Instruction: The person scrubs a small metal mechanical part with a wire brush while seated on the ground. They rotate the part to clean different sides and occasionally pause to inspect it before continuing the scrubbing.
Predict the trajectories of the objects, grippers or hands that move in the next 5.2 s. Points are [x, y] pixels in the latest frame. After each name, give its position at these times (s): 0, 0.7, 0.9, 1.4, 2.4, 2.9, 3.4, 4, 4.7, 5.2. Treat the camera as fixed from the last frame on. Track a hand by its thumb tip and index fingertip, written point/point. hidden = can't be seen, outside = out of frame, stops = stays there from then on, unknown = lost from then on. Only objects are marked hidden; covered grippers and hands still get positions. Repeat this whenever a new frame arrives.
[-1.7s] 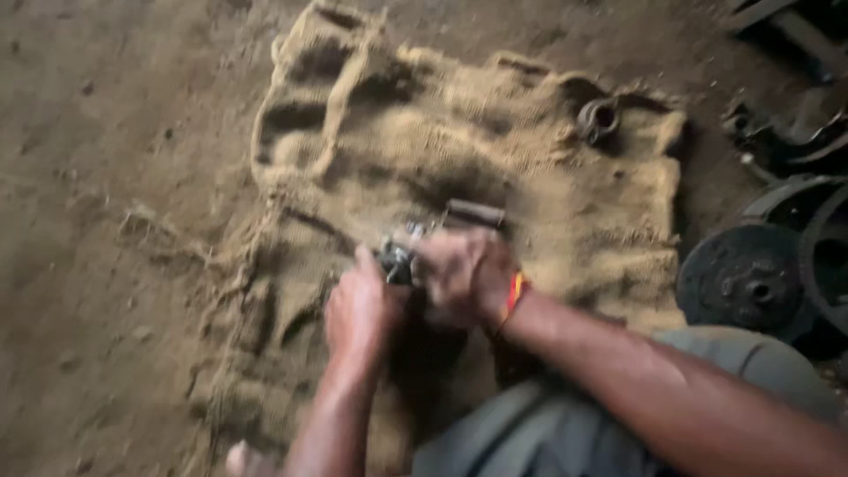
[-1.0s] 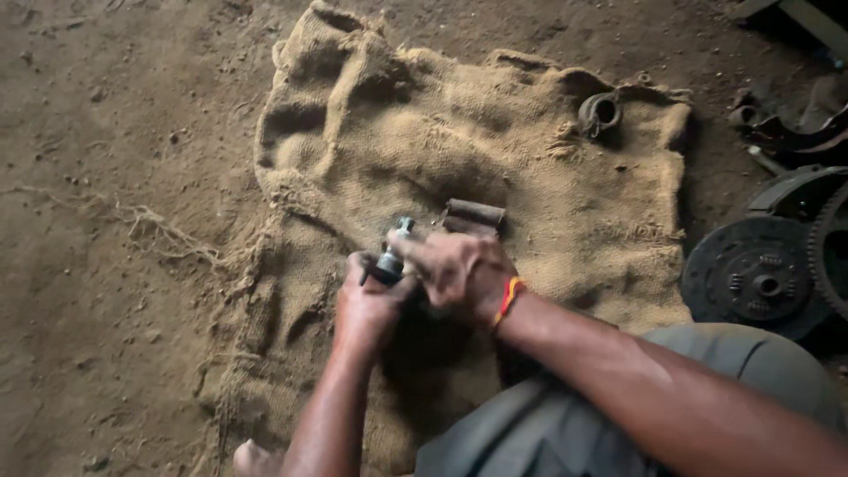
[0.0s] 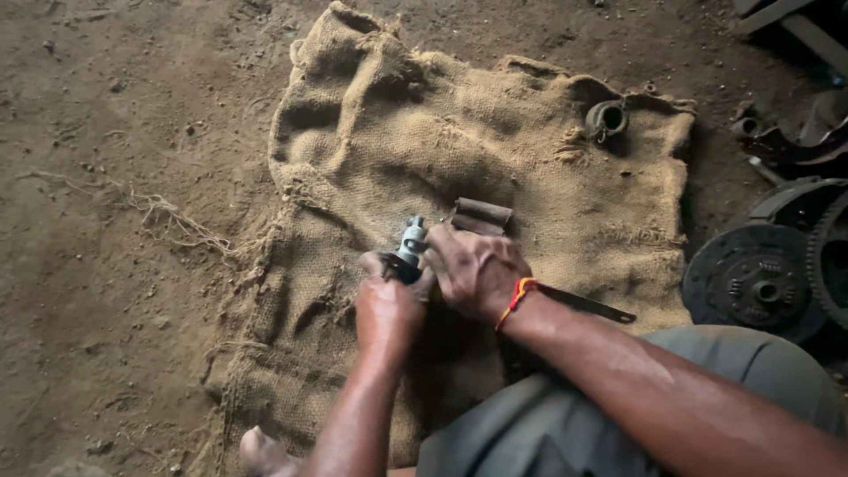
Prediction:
long flat dark hacksaw blade: [537, 290] [537, 293] [538, 293] [542, 249] [538, 268] [535, 236] [531, 255] [535, 239] [530, 191] [591, 236]
right hand: [432, 256]/[437, 243] [420, 238]/[428, 226] [426, 250]/[427, 231] [422, 200]/[431, 185] [419, 222]/[424, 210] [420, 212]/[426, 195] [413, 244]/[418, 230] [420, 249]/[422, 228] [430, 240]/[428, 235] [508, 225]/[476, 193]

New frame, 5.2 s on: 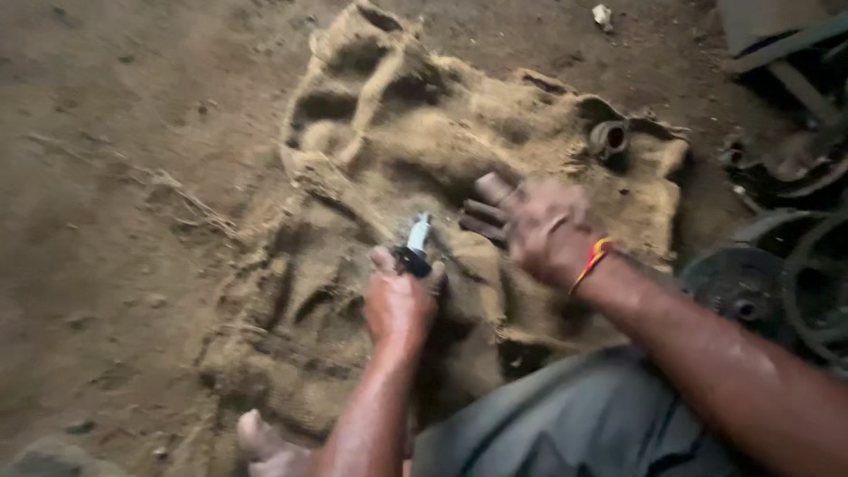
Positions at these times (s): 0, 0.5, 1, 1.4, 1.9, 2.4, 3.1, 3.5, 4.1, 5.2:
long flat dark hacksaw blade: [594, 241] [603, 251] [603, 251] [540, 217] [575, 242] [551, 171] [512, 149] [519, 155] [533, 160] [539, 226]
left hand: [441, 264]/[383, 257] [445, 272]/[397, 269] [447, 271]/[395, 268] [448, 263]/[392, 255] [453, 262]/[401, 261] [414, 259]/[395, 249] [419, 267]/[396, 265] [418, 259]/[416, 266] [433, 264]/[406, 266] [439, 256]/[392, 254]
right hand: [516, 227]/[489, 195] [455, 267]/[412, 243] [471, 247]/[418, 223] [542, 209]/[556, 184] [462, 234]/[461, 211] [437, 209]/[430, 204] [435, 211]/[431, 209] [425, 220]/[422, 216] [437, 210]/[430, 206] [433, 231]/[424, 220]

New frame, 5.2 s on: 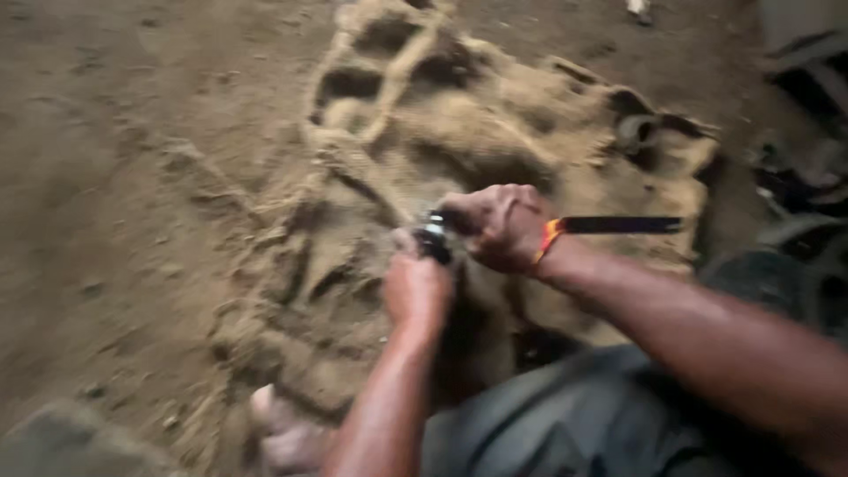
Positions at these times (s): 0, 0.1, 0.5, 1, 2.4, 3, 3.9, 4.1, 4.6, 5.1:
long flat dark hacksaw blade: [564, 225] [570, 215] [556, 255] [557, 273] [557, 254] [566, 248] [558, 243] [561, 259] [565, 243] [569, 226]
left hand: [455, 251]/[406, 246] [462, 259]/[414, 251] [452, 259]/[412, 255] [453, 251]/[412, 249] [460, 248]/[408, 246] [463, 259]/[413, 244] [457, 253]/[411, 249] [447, 242]/[421, 253] [456, 254]/[397, 245] [440, 249]/[413, 246]
right hand: [453, 225]/[443, 213] [461, 205]/[456, 189] [458, 231]/[467, 220] [458, 222]/[465, 206] [458, 223]/[461, 211] [456, 210]/[456, 195] [455, 212]/[459, 198] [458, 235]/[467, 221] [448, 221]/[453, 207] [448, 226]/[452, 216]

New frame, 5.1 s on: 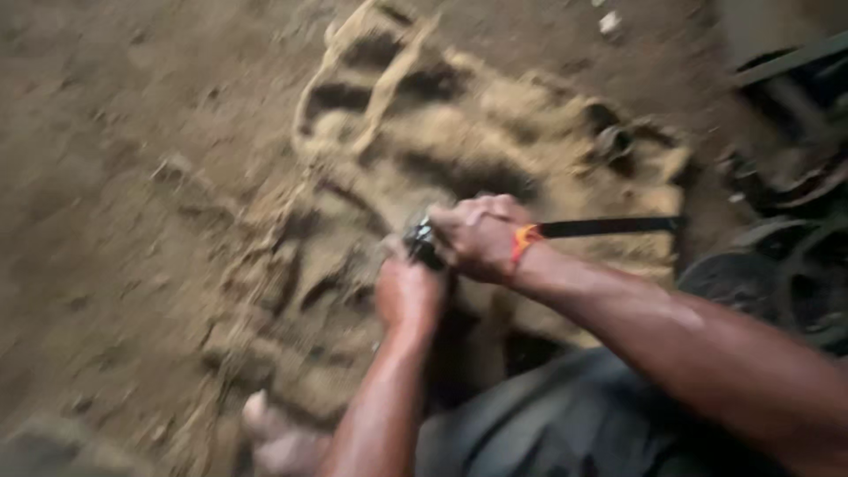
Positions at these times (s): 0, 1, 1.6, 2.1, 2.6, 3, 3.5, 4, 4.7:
long flat dark hacksaw blade: [551, 229] [545, 212] [551, 190] [503, 225] [460, 256] [449, 253] [496, 250] [555, 254] [555, 254]
curled piece of brown sandpaper: [498, 208] [498, 208] [498, 208] [498, 208] [498, 208] [498, 208] [498, 208] [505, 191] [446, 234]
left hand: [428, 253]/[401, 252] [425, 248]/[402, 248] [420, 258]/[394, 236] [447, 265]/[391, 258] [445, 265]/[402, 258] [445, 256]/[400, 261] [453, 263]/[398, 255] [445, 269]/[394, 266] [443, 258]/[404, 264]
right hand: [436, 231]/[440, 221] [439, 239]/[438, 233] [440, 238]/[438, 231] [483, 258]/[481, 232] [481, 271]/[424, 233] [469, 257]/[415, 220] [492, 272]/[459, 242] [503, 201]/[500, 188] [442, 256]/[412, 226]

